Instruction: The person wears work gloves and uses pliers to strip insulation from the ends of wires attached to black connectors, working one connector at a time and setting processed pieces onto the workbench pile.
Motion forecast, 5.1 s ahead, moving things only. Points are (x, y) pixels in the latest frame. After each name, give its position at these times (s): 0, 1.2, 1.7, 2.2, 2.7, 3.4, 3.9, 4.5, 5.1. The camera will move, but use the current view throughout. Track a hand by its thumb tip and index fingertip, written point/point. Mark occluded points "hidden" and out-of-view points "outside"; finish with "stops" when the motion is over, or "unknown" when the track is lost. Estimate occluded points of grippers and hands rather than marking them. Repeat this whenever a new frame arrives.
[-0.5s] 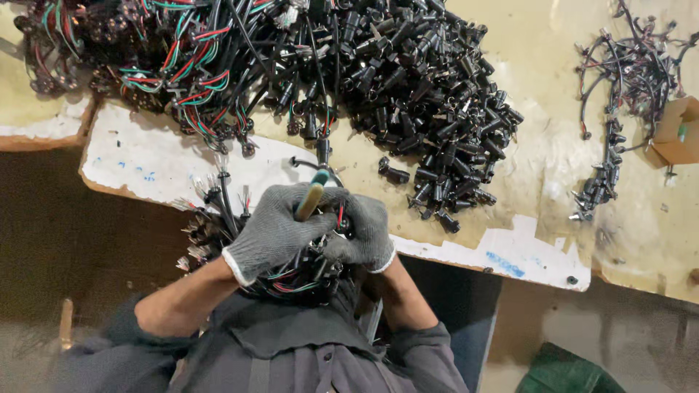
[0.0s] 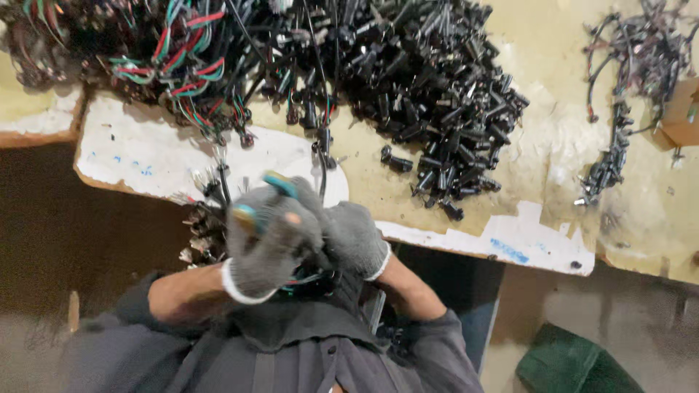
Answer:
teal-handled pliers: (265, 203) (275, 154) (285, 175) (307, 187) (255, 198) (327, 116) (299, 167) (289, 157) (318, 202)
black cable with red and green wires: hidden (287, 112) (310, 124) (322, 158) (330, 189) hidden hidden hidden hidden
black cable with red and green wires: hidden hidden hidden hidden hidden (326, 82) (314, 123) (333, 142) (356, 184)
black cylindrical connector: (324, 143) hidden (384, 172) (340, 224) hidden hidden hidden hidden hidden
black cylindrical connector: (396, 160) (396, 160) (396, 160) (396, 160) (396, 160) (398, 163) (401, 171) (372, 201) (343, 231)
left hand: (293, 234)/(310, 243) (284, 161)/(274, 161) (293, 197)/(289, 182) (320, 209)/(326, 194) (279, 204)/(292, 210) (327, 131)/(314, 132) (305, 188)/(305, 177) (319, 189)/(327, 165) (333, 218)/(345, 195)
right hand: (304, 243)/(315, 223) (300, 147)/(319, 132) (382, 180)/(373, 149) (312, 239)/(324, 195) (308, 247)/(318, 225) (384, 173)/(398, 160) (399, 176)/(403, 158) (351, 212)/(358, 207) (321, 238)/(329, 206)

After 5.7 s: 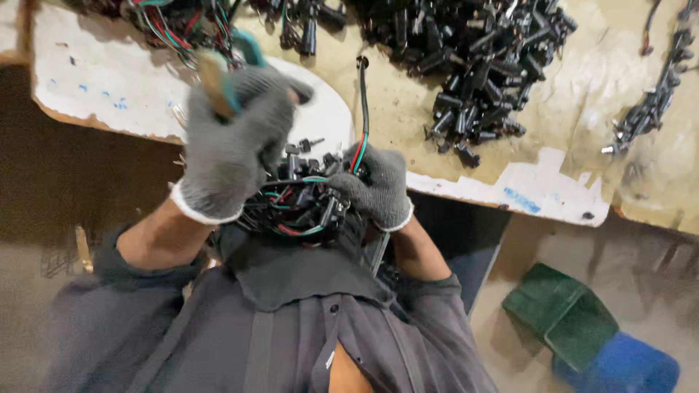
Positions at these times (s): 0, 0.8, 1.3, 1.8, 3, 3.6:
teal-handled pliers: (229, 74) (313, 147) (328, 137) (343, 263) hidden outside
black cable with red and green wires: (364, 118) (350, 130) (340, 107) (292, 120) hidden hidden
black cylindrical connector: hidden hidden hidden hidden (388, 96) (364, 136)
left hand: (300, 108)/(312, 108) (338, 179)/(332, 174) (333, 159)/(324, 153) (367, 234)/(357, 228) outside outside
right hand: (323, 183)/(337, 167) (326, 211)/(342, 164) (321, 192)/(332, 162) (314, 198)/(312, 174) (403, 54)/(412, 38) (347, 131)/(375, 103)

